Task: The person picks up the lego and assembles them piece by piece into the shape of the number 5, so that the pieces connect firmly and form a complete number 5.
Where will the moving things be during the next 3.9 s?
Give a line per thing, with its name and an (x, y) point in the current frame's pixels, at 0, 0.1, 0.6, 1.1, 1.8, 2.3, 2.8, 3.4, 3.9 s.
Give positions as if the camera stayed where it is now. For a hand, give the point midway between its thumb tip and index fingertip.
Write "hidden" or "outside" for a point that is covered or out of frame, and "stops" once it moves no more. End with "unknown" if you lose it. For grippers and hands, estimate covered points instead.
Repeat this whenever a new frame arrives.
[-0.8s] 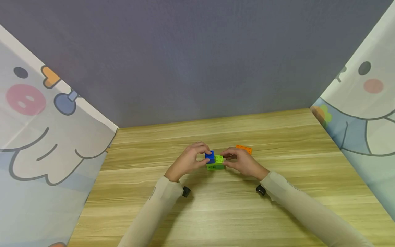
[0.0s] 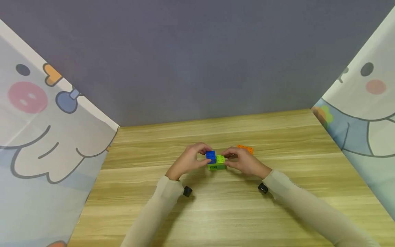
right hand: (223, 162) (224, 161) (234, 158) (245, 155) (250, 153) (251, 153) (251, 154) (252, 153) (252, 147)

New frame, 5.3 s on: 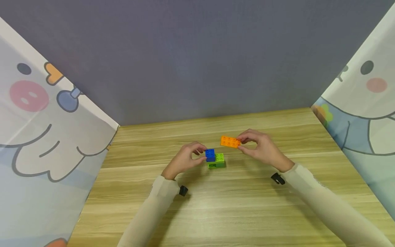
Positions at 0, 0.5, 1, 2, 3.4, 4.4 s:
orange flat lego plate: (231, 142) (221, 151) (216, 151) stops
right hand: (238, 146) (228, 155) (222, 154) stops

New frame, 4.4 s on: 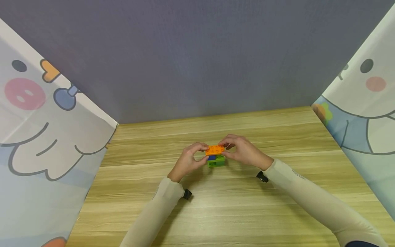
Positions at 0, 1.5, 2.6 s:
blue square lego brick: (212, 157) (206, 141) (210, 146)
orange flat lego plate: (215, 150) (209, 132) (213, 139)
left hand: (209, 156) (203, 138) (209, 149)

